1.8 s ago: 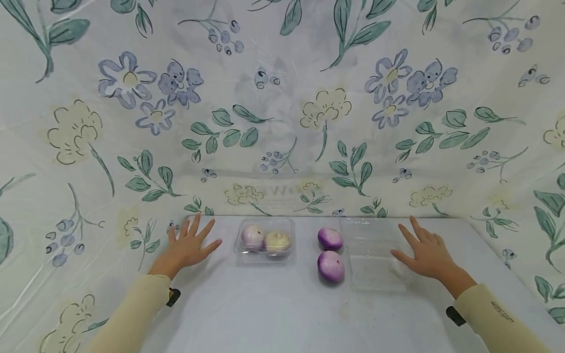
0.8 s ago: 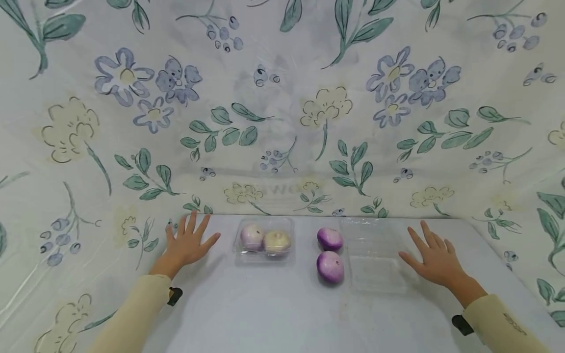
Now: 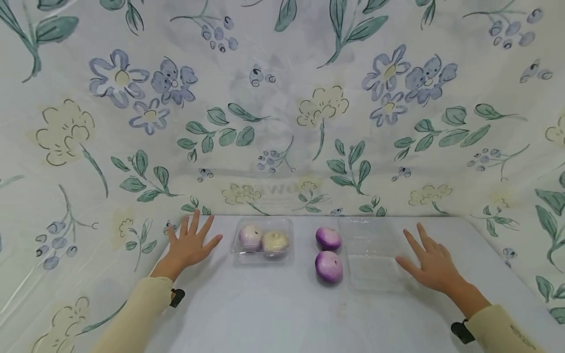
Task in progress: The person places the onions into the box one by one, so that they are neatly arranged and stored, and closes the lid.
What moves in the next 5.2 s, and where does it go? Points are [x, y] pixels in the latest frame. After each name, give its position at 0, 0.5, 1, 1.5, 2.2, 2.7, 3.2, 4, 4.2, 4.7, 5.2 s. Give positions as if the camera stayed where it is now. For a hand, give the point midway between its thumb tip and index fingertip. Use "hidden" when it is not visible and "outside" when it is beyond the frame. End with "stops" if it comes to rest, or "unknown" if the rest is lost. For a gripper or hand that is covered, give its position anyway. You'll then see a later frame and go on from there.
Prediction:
left hand: [204, 225] [213, 220] [231, 222] [255, 226] [279, 239] [310, 244] [323, 260] [322, 264] stops
right hand: [384, 243] [374, 252] stops

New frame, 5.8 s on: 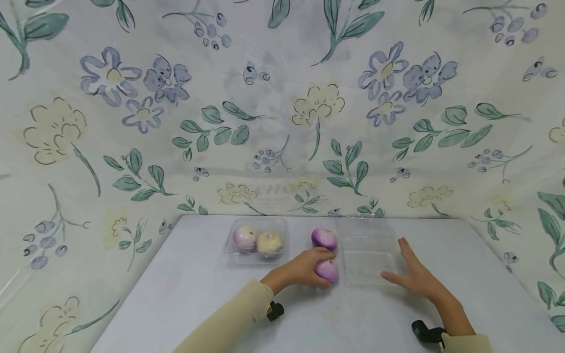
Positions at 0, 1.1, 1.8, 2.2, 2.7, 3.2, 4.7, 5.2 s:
large purple onion: [325, 270] [328, 259] [349, 248] [362, 249] [372, 253] [377, 256] [384, 257] [382, 260]
left hand: [317, 268] [321, 259] [341, 248] [354, 248] [362, 251] [367, 254] [375, 255] [378, 245]

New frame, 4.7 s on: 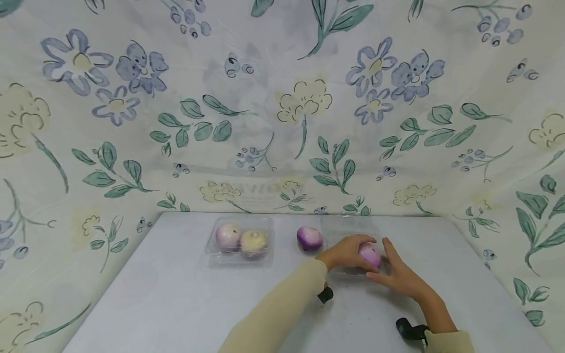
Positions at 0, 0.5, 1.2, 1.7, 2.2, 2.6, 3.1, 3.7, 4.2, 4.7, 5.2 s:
left hand: [360, 254] [363, 245] [350, 224] [333, 216] [317, 214] [306, 215] [306, 221] [307, 234] [305, 240] stops

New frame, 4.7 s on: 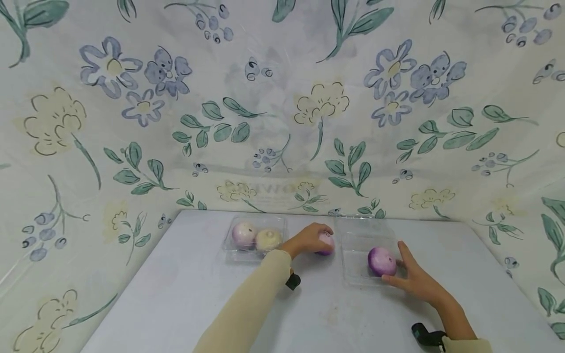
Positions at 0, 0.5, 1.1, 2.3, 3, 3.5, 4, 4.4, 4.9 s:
purple onion: [322, 243] [323, 242] [321, 234] [354, 244] [359, 254] [360, 258] stops
left hand: [317, 240] [317, 242] [316, 234] [349, 244] [354, 257] stops

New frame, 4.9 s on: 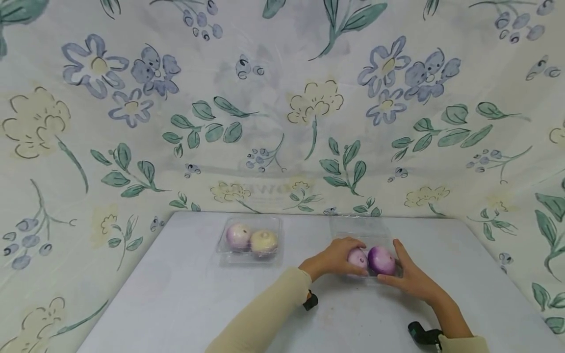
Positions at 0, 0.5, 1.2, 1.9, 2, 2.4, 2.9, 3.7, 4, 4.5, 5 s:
left hand: [350, 259] [351, 259] [348, 251] [330, 228] [326, 226] [320, 223] [320, 224] [320, 225] [326, 226] [330, 243] [330, 253]

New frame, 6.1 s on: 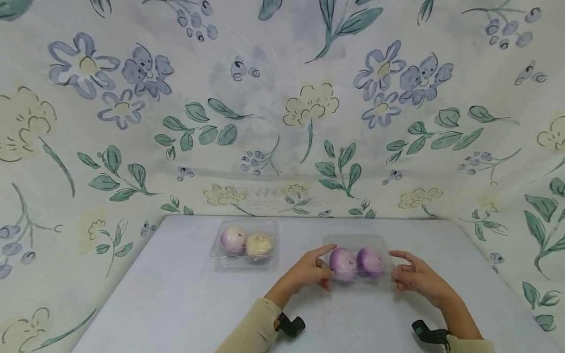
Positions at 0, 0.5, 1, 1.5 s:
large purple onion: [370, 262] [370, 262] [360, 256] [345, 244]
purple onion: [343, 264] [343, 264] [333, 258] [318, 246]
clear plastic box with hinged lid: [357, 262] [354, 261] [347, 255] [332, 244]
left hand: [321, 259] [320, 254] [318, 256] [306, 241]
right hand: [375, 260] [374, 250] [349, 252] [332, 240]

